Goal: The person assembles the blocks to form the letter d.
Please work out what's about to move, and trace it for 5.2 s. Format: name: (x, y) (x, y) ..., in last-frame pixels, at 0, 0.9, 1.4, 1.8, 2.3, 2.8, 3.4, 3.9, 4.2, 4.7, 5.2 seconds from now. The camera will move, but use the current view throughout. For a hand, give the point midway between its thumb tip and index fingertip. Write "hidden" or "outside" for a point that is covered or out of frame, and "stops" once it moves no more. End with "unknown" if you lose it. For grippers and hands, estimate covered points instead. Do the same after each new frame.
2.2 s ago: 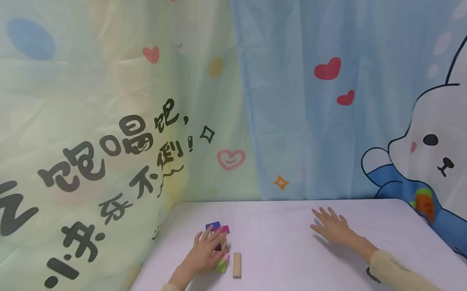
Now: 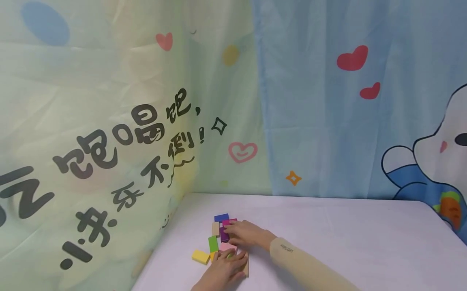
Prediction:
long plain wooden block: (246, 266) (246, 265) (259, 263) (287, 264) (307, 261) (309, 261) (312, 262) (315, 266) stops
long plain wooden block: hidden (242, 236) (272, 227) (291, 224) (301, 225) (306, 233) (307, 238) (310, 241) stops
left hand: (253, 262) (253, 265) (267, 265) (292, 265) (311, 262) (314, 261) (316, 261) (320, 265) stops
right hand: (232, 234) (246, 233) (275, 225) (294, 222) (305, 222) (310, 231) (311, 236) (314, 239) stops

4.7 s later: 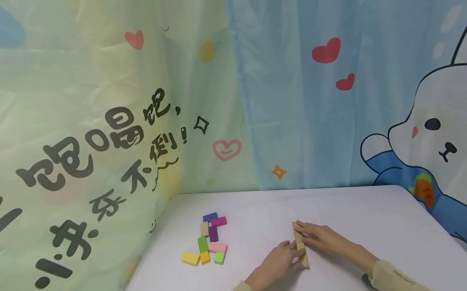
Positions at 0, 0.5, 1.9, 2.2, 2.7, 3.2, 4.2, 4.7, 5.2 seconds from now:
long plain wooden block: (304, 256) (304, 256) (309, 265) stops
long plain wooden block: (298, 233) (298, 232) (301, 238) stops
magenta block: (219, 221) (219, 221) (219, 221) (219, 221) (219, 221) (219, 221) (222, 220) (238, 216) (259, 213)
left hand: (308, 254) (308, 255) (313, 265) (313, 266) (314, 266) (314, 266) (228, 221) (244, 219) (264, 217)
right hand: (301, 230) (300, 232) (304, 240) stops

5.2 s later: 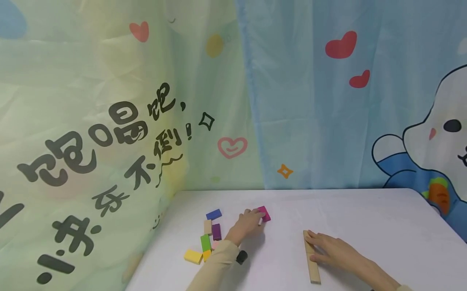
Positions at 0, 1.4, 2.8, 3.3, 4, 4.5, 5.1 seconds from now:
magenta block: (263, 213) (306, 223) stops
left hand: (268, 217) (306, 228) (305, 227) (306, 228) (305, 226) (298, 217) (221, 215)

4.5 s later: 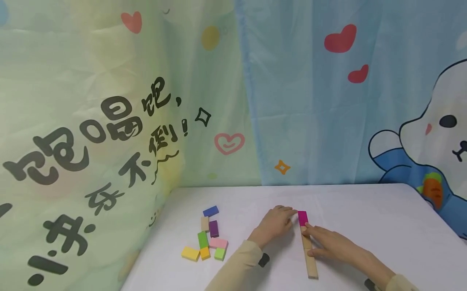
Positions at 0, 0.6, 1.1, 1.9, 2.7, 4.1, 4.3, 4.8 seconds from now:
blue block: (211, 211) (213, 210) (216, 210) (252, 205) (285, 200) (302, 205) stops
left hand: (295, 212) (219, 212) (223, 213) (257, 207) (288, 204) (302, 211) stops

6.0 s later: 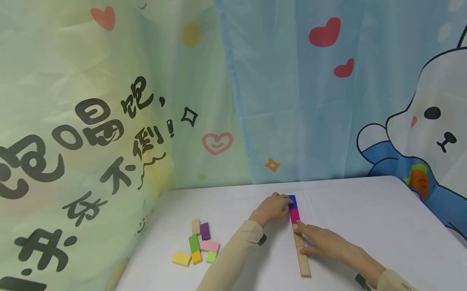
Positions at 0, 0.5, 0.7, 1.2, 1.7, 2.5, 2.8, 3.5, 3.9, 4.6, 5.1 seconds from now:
purple block: (205, 231) (205, 231) (205, 231) (205, 231) (212, 226) (247, 221) (267, 223) (283, 222) stops
left hand: (293, 203) (276, 205) (257, 213) (215, 225) (219, 230) (257, 228) (276, 231) (291, 230) (291, 231) (291, 230) (287, 225)

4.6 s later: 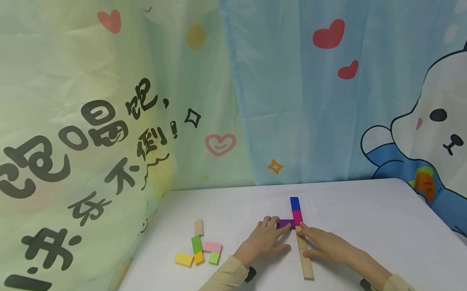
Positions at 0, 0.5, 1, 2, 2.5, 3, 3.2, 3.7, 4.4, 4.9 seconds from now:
short plain wooden block: (198, 227) (198, 227) (198, 226) (256, 227) (268, 228) stops
light pink block: (212, 247) (212, 247) (212, 247) (212, 247) (212, 247) (212, 247) (212, 247) (212, 247) (220, 246) (225, 246)
left hand: (294, 232) (290, 227) (213, 225) (262, 235) (274, 236) (275, 236) (275, 235) (275, 235) (231, 238) (233, 251)

